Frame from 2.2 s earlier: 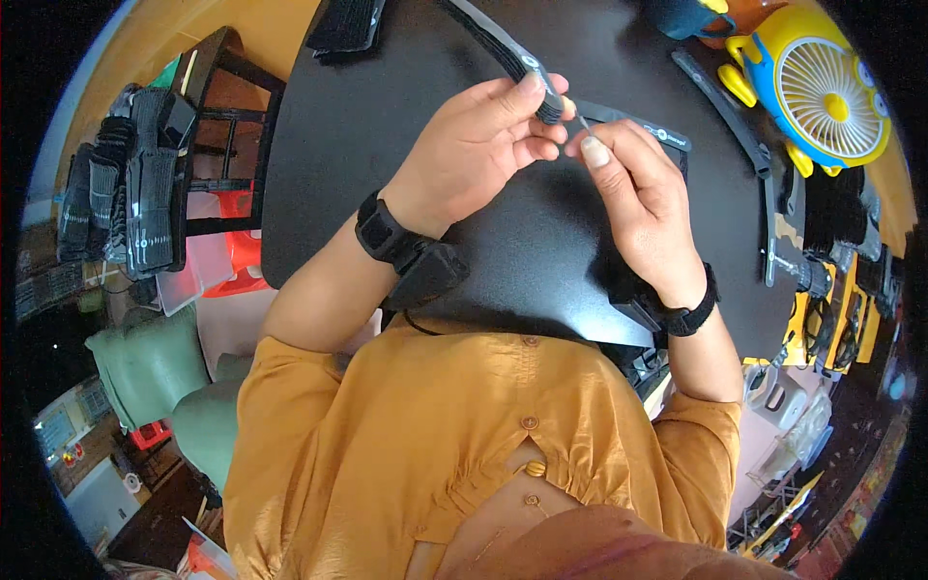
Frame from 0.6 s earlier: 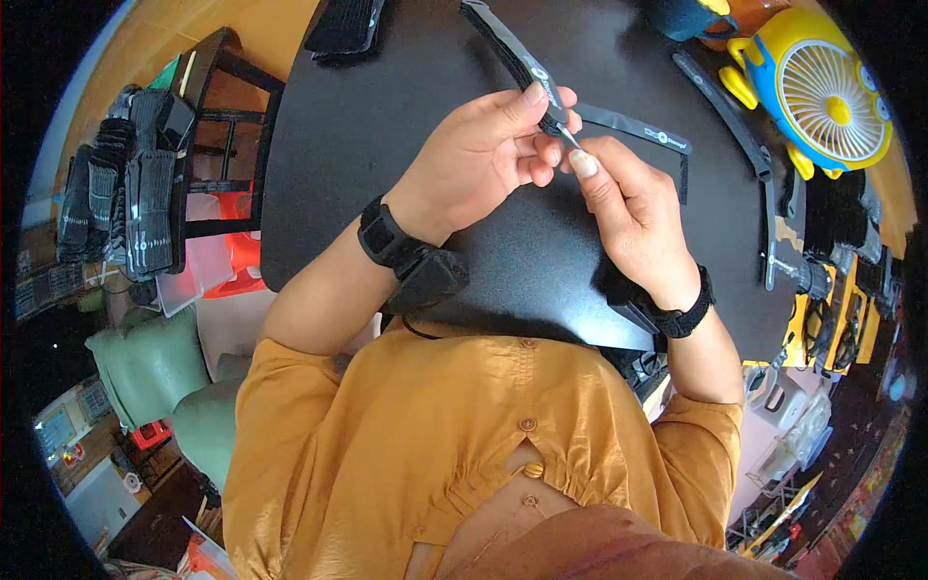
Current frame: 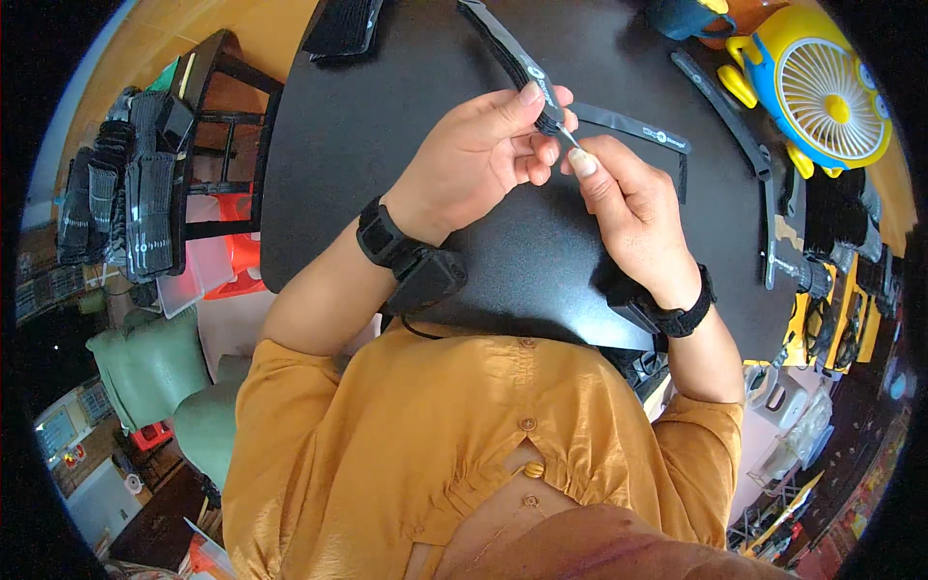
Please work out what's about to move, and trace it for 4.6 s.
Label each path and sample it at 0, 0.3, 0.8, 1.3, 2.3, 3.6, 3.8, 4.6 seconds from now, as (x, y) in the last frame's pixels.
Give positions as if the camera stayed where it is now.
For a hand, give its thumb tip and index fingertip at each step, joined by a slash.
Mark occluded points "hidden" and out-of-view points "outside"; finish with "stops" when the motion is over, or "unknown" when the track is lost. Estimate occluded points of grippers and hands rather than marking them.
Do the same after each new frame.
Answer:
layered black hook-and-loop straps: (516, 60) (516, 60) (528, 68) (519, 60) (570, 75) (559, 75) (548, 71) (541, 65)
small yellow-handled screwdriver: (573, 142) (575, 144) hidden hidden (584, 134) (628, 121) (617, 124) (573, 137)
right hand: (579, 162)/(570, 165) (578, 164)/(566, 163) (603, 157)/(586, 107) (617, 144)/(605, 99) (580, 155)/(574, 146) (609, 129)/(577, 120) (587, 143)/(562, 149) (577, 155)/(565, 176)

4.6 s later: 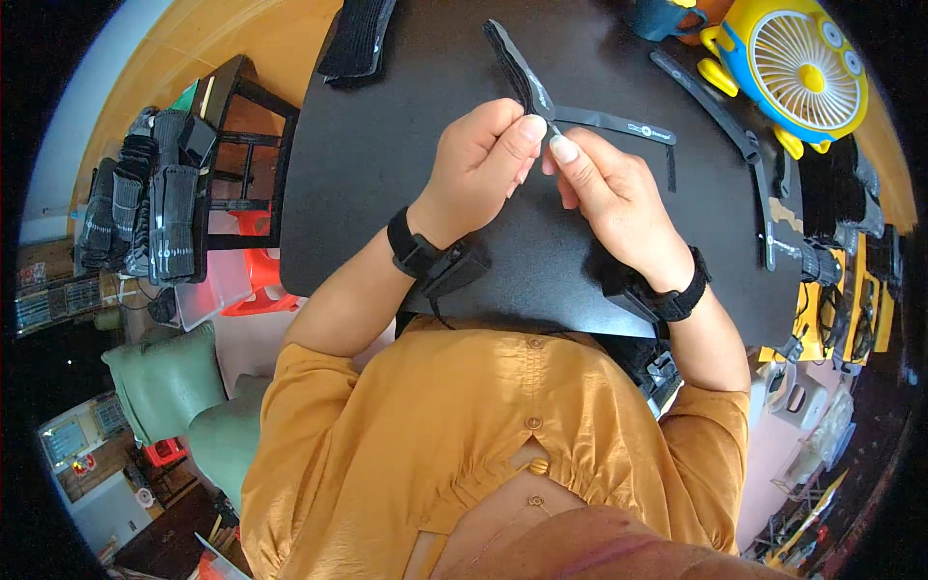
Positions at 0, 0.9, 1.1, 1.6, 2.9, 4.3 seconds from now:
layered black hook-and-loop straps: (522, 72) (497, 69) (501, 74) (498, 82) (499, 83) (525, 87)
small yellow-handled screwdriver: (557, 133) (581, 169) (582, 177) (578, 179) (575, 155) (590, 127)
right hand: (560, 148)/(555, 172) (571, 137)/(542, 130) (563, 149)/(554, 187) (558, 139)/(556, 185) (563, 136)/(545, 105) (566, 141)/(560, 103)

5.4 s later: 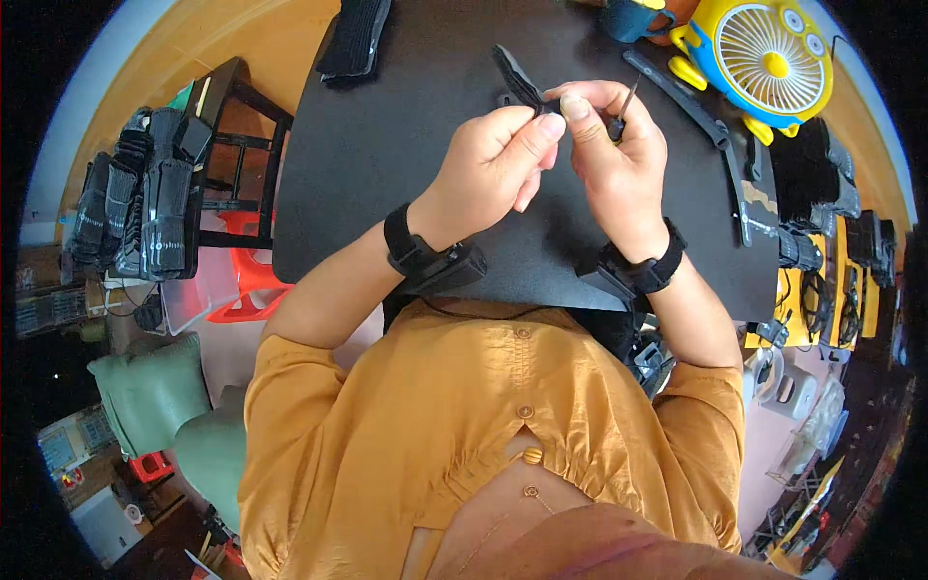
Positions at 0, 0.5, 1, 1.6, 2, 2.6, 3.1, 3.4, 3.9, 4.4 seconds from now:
layered black hook-and-loop straps: (522, 83) (701, 73) (751, 92) (504, 28) (474, 35) (488, 47) (487, 48) (489, 49) (486, 49) (469, 61)
gray strap with white logo: hidden (540, 149) (401, 86) stops
small yellow-handled screwdriver: (618, 123) (757, 109) (820, 159) (621, 130) (582, 126) (529, 120) (527, 120) (528, 119) (526, 120) (547, 163)
left hand: (554, 120)/(548, 159) (455, 216)/(429, 241) (392, 132)/(386, 172) (526, 79)/(564, 101) (500, 83)/(529, 87) (490, 83)/(528, 91) (486, 82)/(526, 93) (486, 81)/(526, 91) (484, 80)/(524, 92) (495, 87)/(517, 102)
right hand: (568, 101)/(564, 100) (774, 52)/(773, 64) (840, 121)/(824, 113) (566, 101)/(567, 85) (535, 106)/(530, 92) (533, 127)/(529, 140) (533, 128)/(527, 142) (533, 129)/(526, 141) (532, 130)/(526, 144) (532, 127)/(521, 152)

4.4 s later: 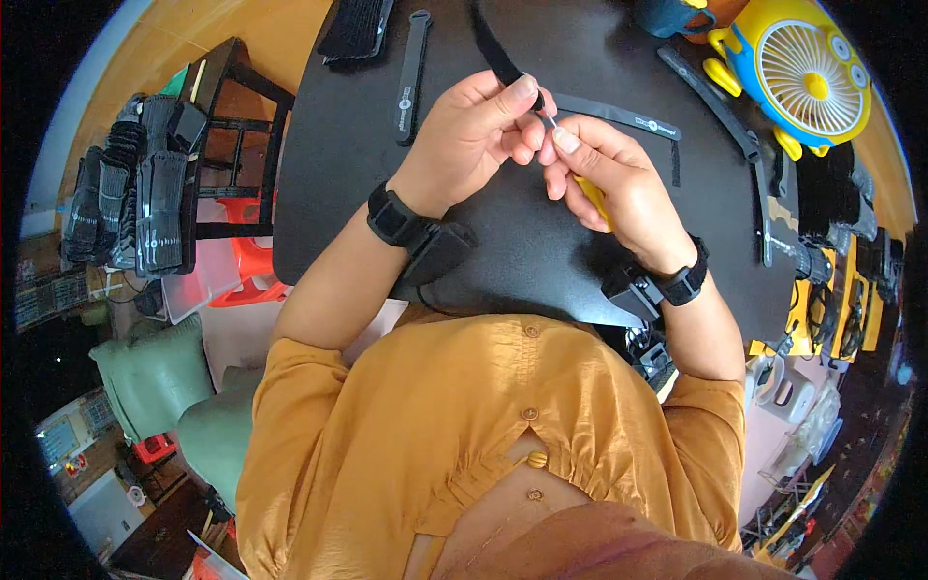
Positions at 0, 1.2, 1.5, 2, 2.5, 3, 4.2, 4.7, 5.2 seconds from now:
layered black hook-and-loop straps: (494, 52) (476, 57) (482, 65) (489, 72) (495, 64) (499, 67) (577, 55) (604, 68) (511, 82)
small yellow-handled screwdriver: (577, 174) (577, 172) (552, 121) (554, 111) (616, 136) (618, 144) (589, 143) (583, 152) (621, 150)
left hand: (524, 84)/(546, 102) (530, 95)/(534, 118) (528, 92)/(532, 117) (520, 79)/(532, 109) (528, 90)/(530, 117) (532, 90)/(533, 121) (550, 129)/(548, 109) (544, 133)/(548, 118) (552, 121)/(555, 119)
right hand: (563, 133)/(548, 159) (564, 134)/(559, 163) (560, 142)/(565, 143) (571, 144)/(571, 133) (570, 125)/(568, 113) (568, 128)/(567, 114) (585, 142)/(572, 119) (583, 150)/(570, 125) (570, 119)/(569, 105)

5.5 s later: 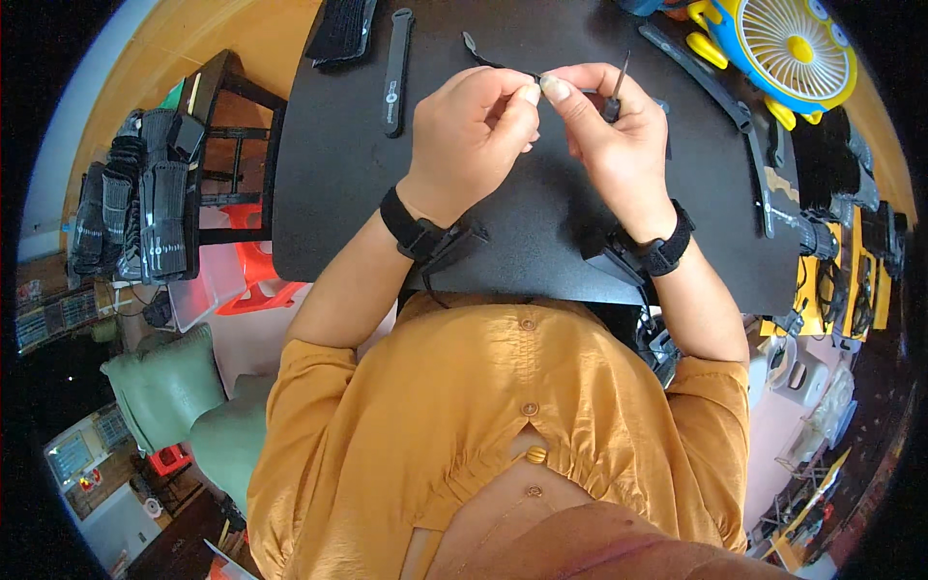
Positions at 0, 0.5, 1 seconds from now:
layered black hook-and-loop straps: (490, 64) (511, 43) (545, 69)
small yellow-handled screwdriver: (612, 107) (610, 114) (634, 89)
right hand: (557, 90)/(554, 87) (553, 93)/(554, 86) (586, 59)/(581, 60)

